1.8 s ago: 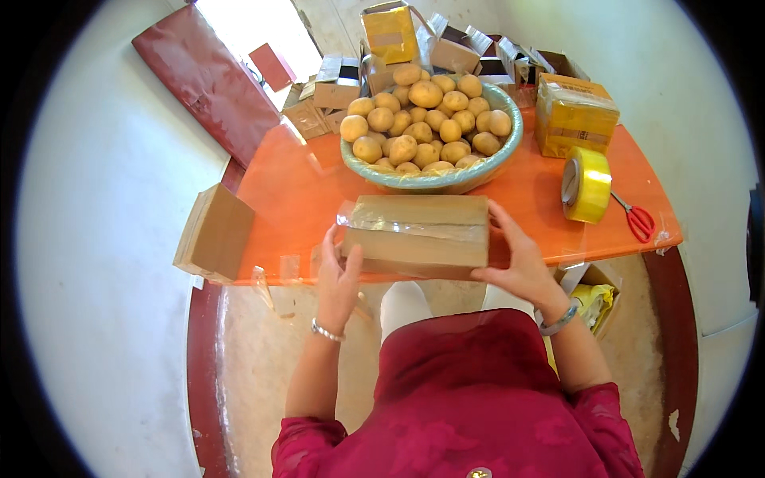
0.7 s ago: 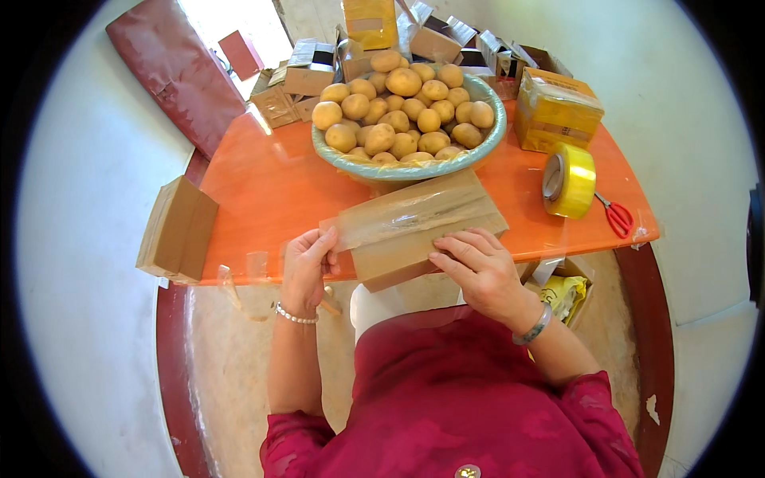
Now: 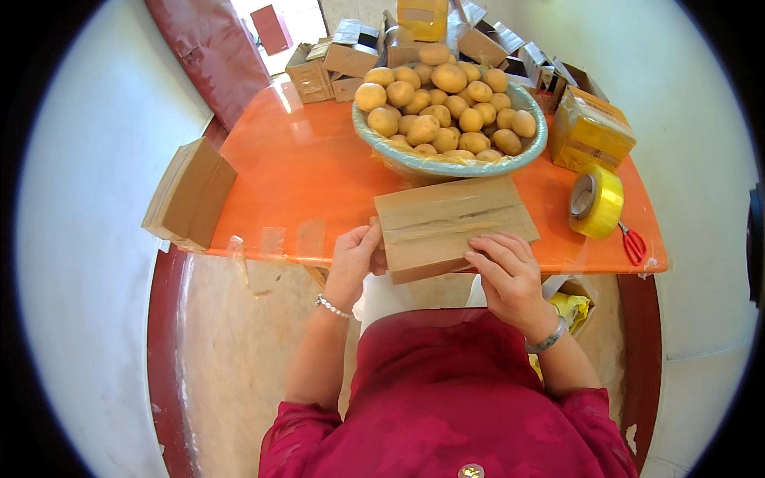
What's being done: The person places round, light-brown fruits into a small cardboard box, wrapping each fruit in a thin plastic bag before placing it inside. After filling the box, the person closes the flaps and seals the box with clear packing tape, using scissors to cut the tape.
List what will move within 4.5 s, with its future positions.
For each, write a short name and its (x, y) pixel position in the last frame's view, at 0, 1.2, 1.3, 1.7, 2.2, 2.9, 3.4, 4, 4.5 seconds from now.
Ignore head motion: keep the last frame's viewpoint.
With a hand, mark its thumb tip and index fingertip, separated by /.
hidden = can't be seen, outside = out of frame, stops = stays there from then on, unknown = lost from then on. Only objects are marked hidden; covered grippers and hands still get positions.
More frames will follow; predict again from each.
small brown cardboard box with taped seam: (454, 227) (457, 221) (457, 220) (453, 221) (463, 223) (483, 211) (482, 213) stops
left hand: (378, 222)/(383, 245) (373, 220)/(383, 243) (373, 219)/(383, 242) (371, 235)/(366, 229) (420, 275)/(393, 234) (443, 266)/(416, 222) (433, 265)/(411, 225) (485, 323)/(489, 296) (553, 269)/(552, 276)
right hand: (486, 267)/(475, 254) (403, 275)/(386, 238) (405, 276)/(388, 238) (405, 274)/(388, 238) (439, 277)/(429, 248) (491, 253)/(489, 232) (610, 265)/(614, 254) (596, 223)/(617, 189) (593, 198)/(601, 174)

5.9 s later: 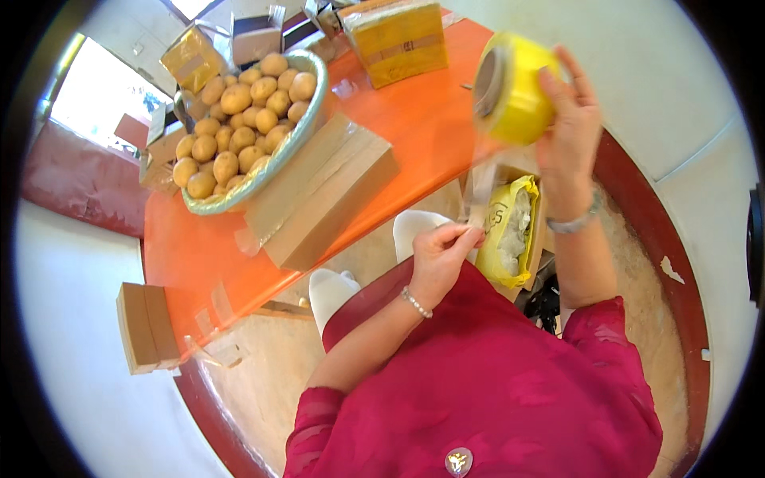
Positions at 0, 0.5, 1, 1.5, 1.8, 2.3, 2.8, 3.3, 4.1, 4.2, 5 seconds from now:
yellowish roll of packing tape: (516, 88) (473, 89) (417, 72) (418, 77) (413, 73) (405, 76) stops
red-handled scissors: (513, 102) (513, 102) (513, 102) (513, 102) (513, 102) (494, 101) (543, 126) (543, 207) (506, 195) (503, 194) (496, 198)
left hand: (474, 232)/(479, 235) (436, 252)/(440, 251) (440, 267)/(445, 266) (445, 258)/(447, 257) (445, 247)/(449, 244) (444, 246)/(449, 248) stops
right hand: (547, 72)/(557, 49) (489, 66)/(499, 48) (428, 87)/(437, 48) (430, 107)/(430, 68) (435, 107)/(431, 69) (517, 106)/(510, 100) (547, 125)/(534, 93) (541, 221)/(519, 195) (505, 215)/(486, 196) (501, 214)/(483, 198) (497, 217)/(476, 200)

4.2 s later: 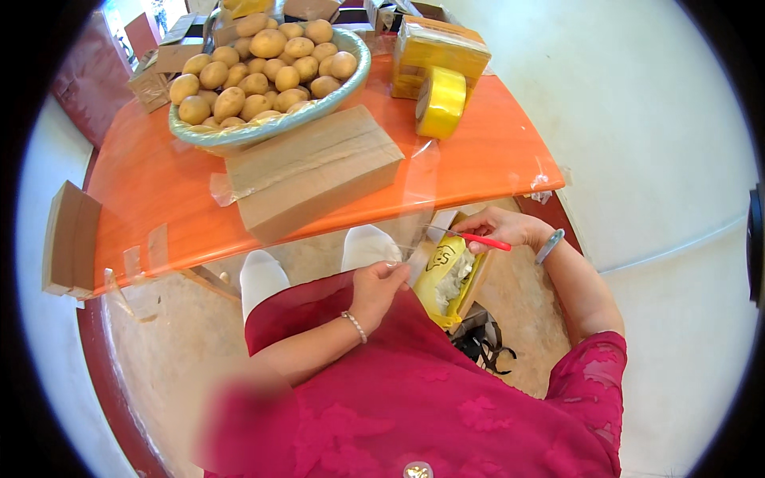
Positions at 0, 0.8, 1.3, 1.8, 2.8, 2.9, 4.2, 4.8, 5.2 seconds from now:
red-handled scissors: (475, 238) (465, 239) (453, 236) (497, 217) (493, 161) stops
cut strip of clear tape: hidden hidden hidden (407, 272) (303, 304) (302, 305) (310, 306) (277, 210) (231, 180)
left hand: (407, 268)/(408, 270) (405, 268)/(407, 271) (406, 268)/(407, 272) (405, 283)/(405, 292) (276, 316)/(274, 322) (276, 320)/(273, 324) (216, 222)/(233, 228) (258, 190)/(260, 198) (288, 220)/(273, 197)
right hand: (468, 255)/(450, 236) (459, 256)/(443, 235) (446, 254)/(431, 234) (486, 223)/(476, 199) (393, 260)/(386, 228) (359, 294)/(341, 251) (332, 259)/(342, 259) (284, 167)/(292, 166) (233, 148)/(243, 144)

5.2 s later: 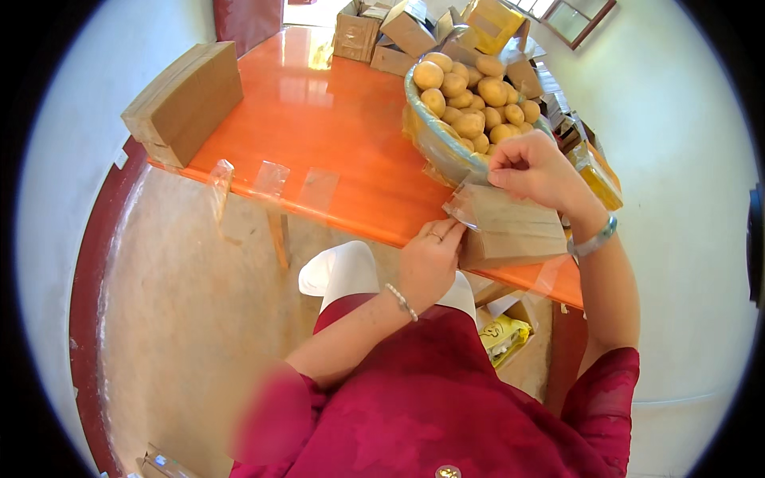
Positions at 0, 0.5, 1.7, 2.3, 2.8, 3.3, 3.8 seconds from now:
small brown cardboard box with taped seam: (512, 226) (514, 224) (505, 227) (512, 221) (519, 238) (525, 246) (527, 248)
cut strip of clear tape: (472, 197) (475, 195) (518, 256) (460, 274) (535, 264) (494, 281) (491, 279)
left hand: (461, 248)/(462, 223) (466, 263)/(463, 219) (468, 200)/(459, 194) (449, 208)/(445, 180) (467, 259)/(467, 211) (471, 264)/(485, 227) (472, 259)/(490, 229)
right hand: (494, 178)/(502, 182) (479, 169)/(488, 169) (529, 238)/(534, 243) (463, 268)/(469, 267) (554, 271)/(551, 269) (492, 297)/(496, 296) (492, 292)/(493, 293)

